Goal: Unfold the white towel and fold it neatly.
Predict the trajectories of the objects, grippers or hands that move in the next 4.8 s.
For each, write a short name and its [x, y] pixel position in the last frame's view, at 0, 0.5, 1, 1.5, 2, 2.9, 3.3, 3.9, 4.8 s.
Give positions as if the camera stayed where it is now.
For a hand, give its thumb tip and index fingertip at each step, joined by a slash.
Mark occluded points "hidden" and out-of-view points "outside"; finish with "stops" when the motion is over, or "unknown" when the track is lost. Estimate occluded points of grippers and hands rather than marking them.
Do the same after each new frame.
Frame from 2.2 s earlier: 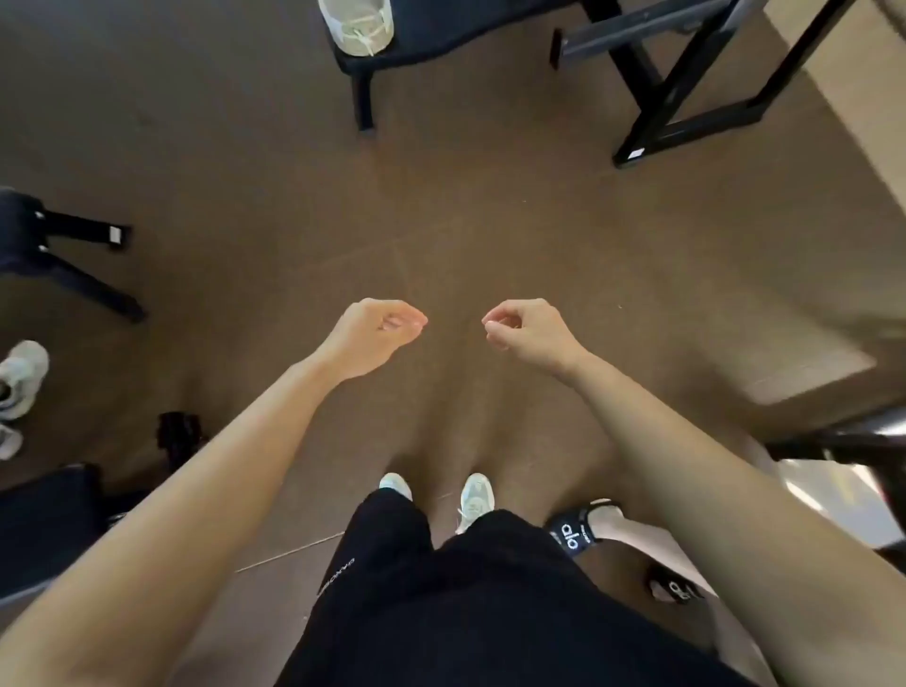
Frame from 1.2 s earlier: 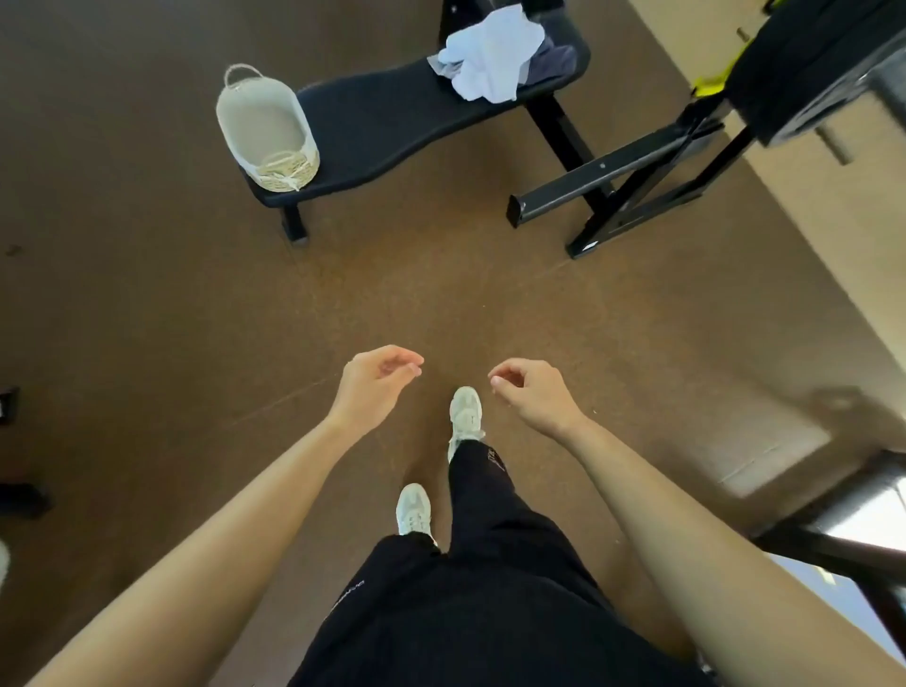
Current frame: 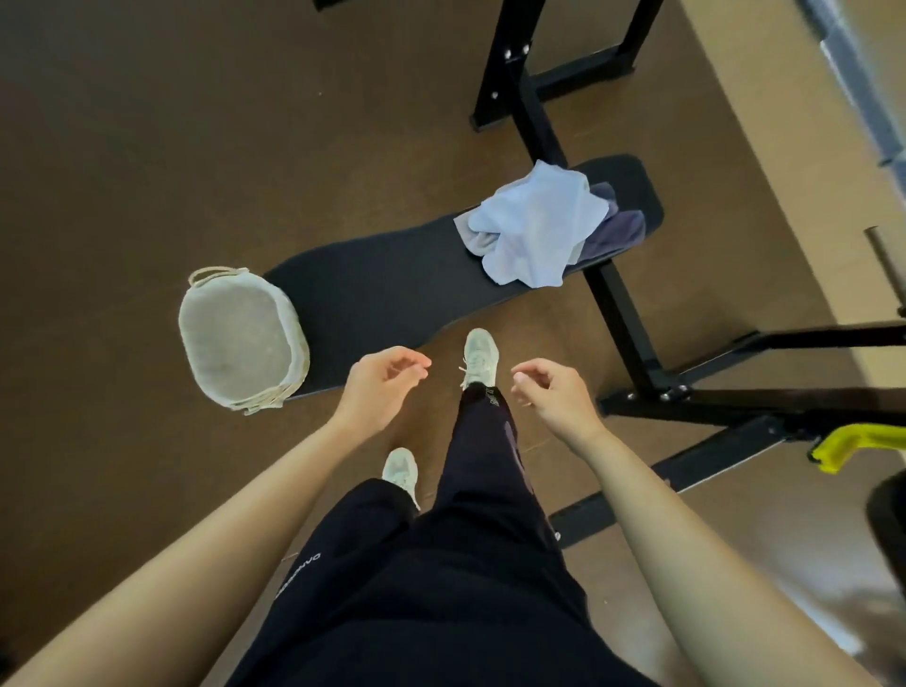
white towel: [538, 222] [538, 222] [532, 221] [528, 213] [504, 189] [347, 85] [312, 121] [369, 149] [405, 278]
left hand: [417, 366]/[429, 367] [478, 248]/[486, 246] [523, 267]/[521, 267] [516, 245]/[508, 255] [472, 156]/[476, 154] [341, 18]/[345, 8] [283, 118]/[273, 115] [304, 227]/[301, 230] [398, 359]/[387, 354]
right hand: [520, 380]/[512, 378] [544, 228]/[544, 236] [532, 252]/[517, 253] [538, 251]/[534, 245] [536, 188]/[536, 178] [361, 54]/[343, 39] [244, 22]/[258, 43] outside [517, 277]/[497, 279]

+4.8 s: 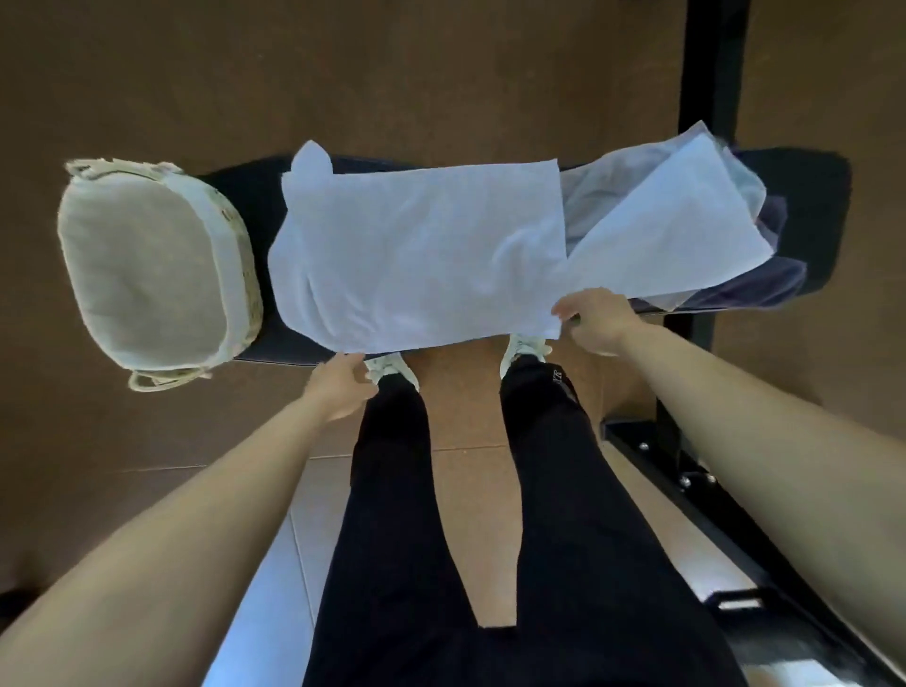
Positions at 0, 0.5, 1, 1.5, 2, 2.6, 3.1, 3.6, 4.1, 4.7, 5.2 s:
white towel: [422, 255] [425, 250] [458, 245] [455, 250] [447, 251] [444, 253] [446, 255] [444, 260] [444, 259] [441, 228] [394, 257]
left hand: [374, 385]/[364, 361] [467, 310]/[458, 238] [500, 297]/[495, 237] [329, 344]/[314, 315] [316, 311]/[307, 316] [281, 346]/[273, 350] [462, 352]/[468, 312] [562, 302]/[564, 292] [601, 304]/[599, 305] [566, 202]/[542, 188] [371, 189]/[359, 204]
right hand: [583, 326]/[553, 309] [562, 290]/[562, 234] [580, 285]/[577, 222] [470, 320]/[441, 269] [459, 322]/[436, 261] [462, 328]/[435, 263] [576, 329]/[568, 303] [600, 292]/[610, 293] [595, 278]/[597, 294] [555, 317]/[546, 269] [445, 355]/[430, 340]

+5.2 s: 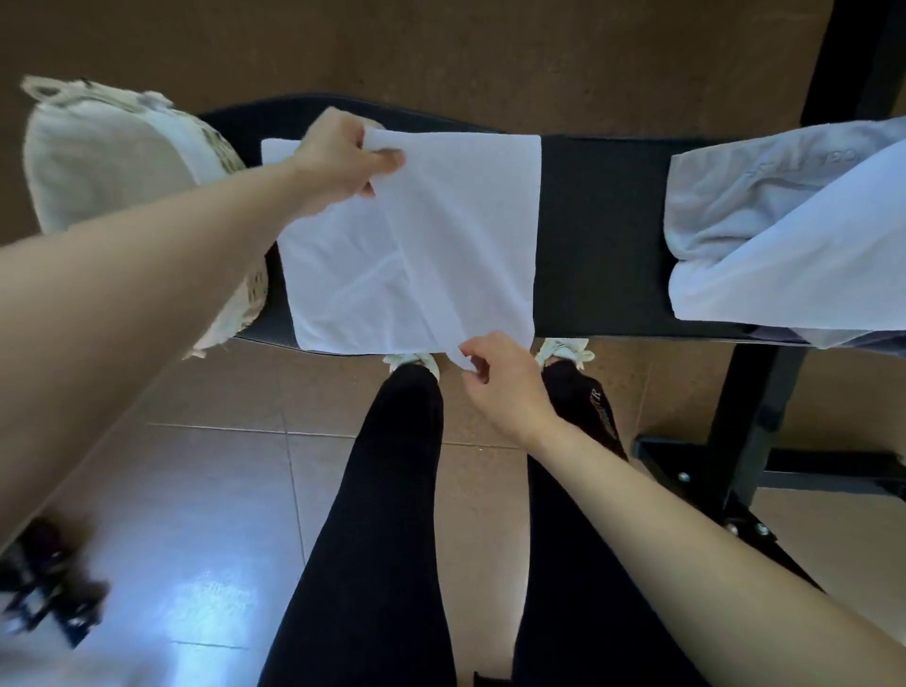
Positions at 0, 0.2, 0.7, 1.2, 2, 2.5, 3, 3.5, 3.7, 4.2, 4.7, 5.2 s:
white towel: [425, 241] [390, 243] [360, 242] [375, 239] [433, 225] [446, 246] [431, 247] [427, 231] [427, 222] [433, 221] [477, 227] [427, 247]
left hand: [404, 149]/[387, 168] [326, 149]/[317, 137] [235, 147]/[242, 110] [384, 328]/[366, 248] [391, 331]/[336, 331] [374, 353]/[371, 355] [336, 342]/[346, 317] [317, 231]/[326, 250] [307, 198]/[315, 207] [427, 268]/[420, 197] [486, 280]/[452, 196] [383, 279]/[380, 240]
right hand: [474, 370]/[458, 347] [397, 370]/[378, 352] [296, 390]/[297, 336] [465, 275]/[486, 272] [537, 313]/[542, 309] [558, 340]/[565, 320] [529, 298]/[533, 280] [536, 183]/[536, 192] [535, 147]/[536, 152] [511, 232]/[538, 210] [544, 218]/[561, 197] [453, 264]/[443, 216]

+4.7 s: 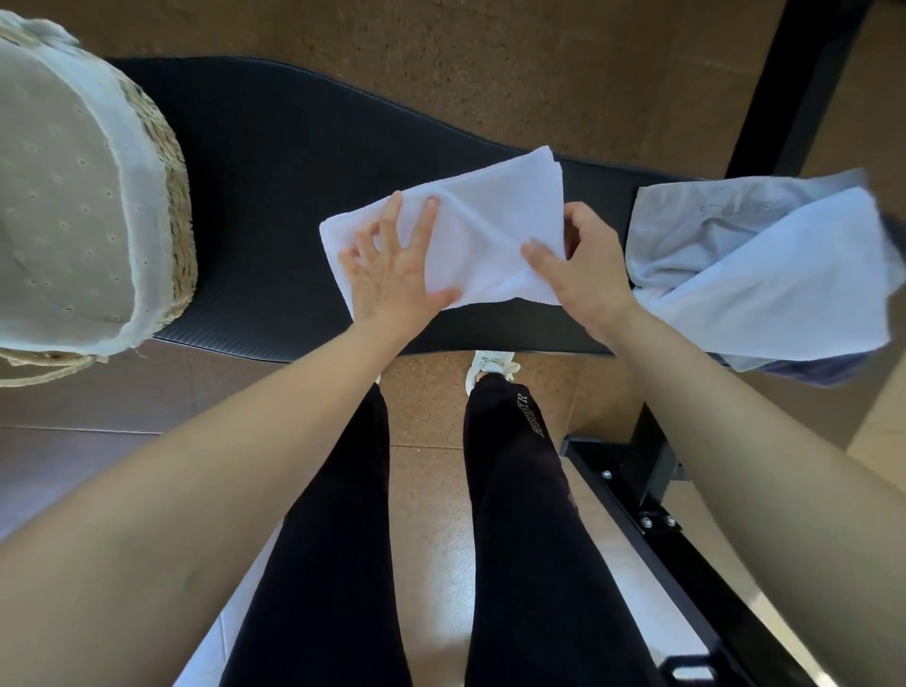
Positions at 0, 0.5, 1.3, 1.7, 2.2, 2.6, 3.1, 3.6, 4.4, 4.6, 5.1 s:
white towel: [453, 238] [399, 254] [391, 262] [400, 263] [405, 254] [398, 270] [393, 276] [390, 311] outside outside [42, 128]
left hand: [456, 292]/[427, 201] [343, 283]/[341, 239] [346, 253]/[317, 229] [379, 256]/[346, 214] [370, 246]/[348, 236] [342, 255]/[338, 236] [384, 277]/[372, 213] [368, 313]/[358, 283] outside outside outside
right hand: [527, 238]/[543, 217] [430, 277]/[421, 224] [427, 290]/[428, 251] [436, 287]/[452, 269] [439, 277]/[462, 245] [474, 283]/[443, 264] [427, 346]/[416, 305] [417, 333]/[430, 297] outside outside [74, 147]/[65, 82]

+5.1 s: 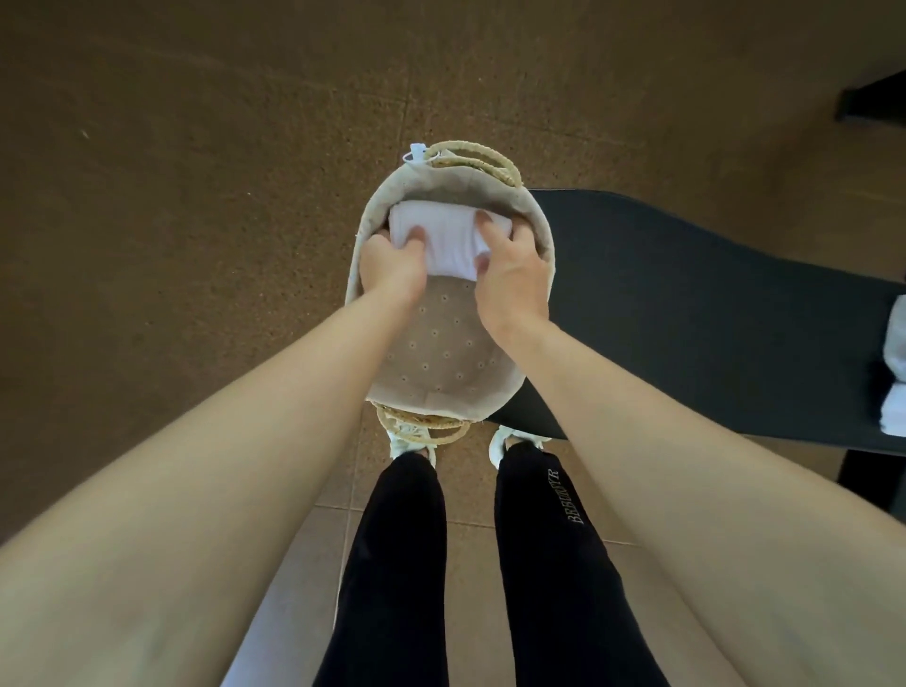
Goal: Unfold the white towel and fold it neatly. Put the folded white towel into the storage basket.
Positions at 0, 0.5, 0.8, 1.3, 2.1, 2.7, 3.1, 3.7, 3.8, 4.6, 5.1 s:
white towel: [895, 411] [895, 411] [895, 411] [895, 411] [895, 411] [895, 411] [900, 362] [879, 366] [892, 364] outside outside
left hand: [413, 225]/[404, 230] [438, 296]/[456, 244] [440, 297]/[462, 226] [439, 296]/[456, 232] [719, 403]/[716, 398] outside outside outside outside outside outside
right hand: [488, 254]/[490, 208] [482, 261]/[483, 211] [501, 308]/[494, 264] [494, 314]/[488, 293] [783, 432]/[771, 426] outside outside outside outside outside outside

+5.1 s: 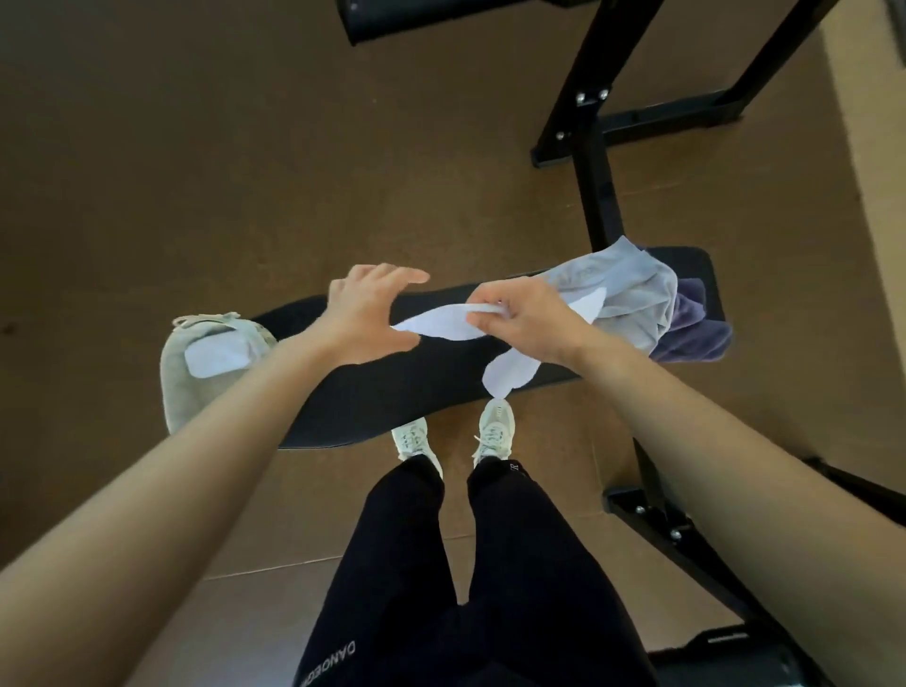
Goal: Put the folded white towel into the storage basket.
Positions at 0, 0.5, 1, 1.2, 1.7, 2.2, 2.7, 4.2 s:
white towel: [474, 326] [448, 349] [426, 255] [418, 242] [443, 345] [452, 345] [445, 346] [415, 352]
left hand: [411, 334]/[424, 282] [406, 318]/[381, 334] [315, 234]/[311, 234] [301, 267]/[307, 260] [367, 440]/[372, 423] [364, 385]/[344, 348] [367, 388]/[350, 349] [565, 369]/[560, 369]
right hand: [470, 313]/[467, 320] [493, 340]/[509, 331] [534, 202]/[549, 197] [538, 241]/[540, 233] [515, 403]/[509, 392] [443, 392]/[429, 353] [467, 363]/[472, 338] [555, 332]/[557, 339]

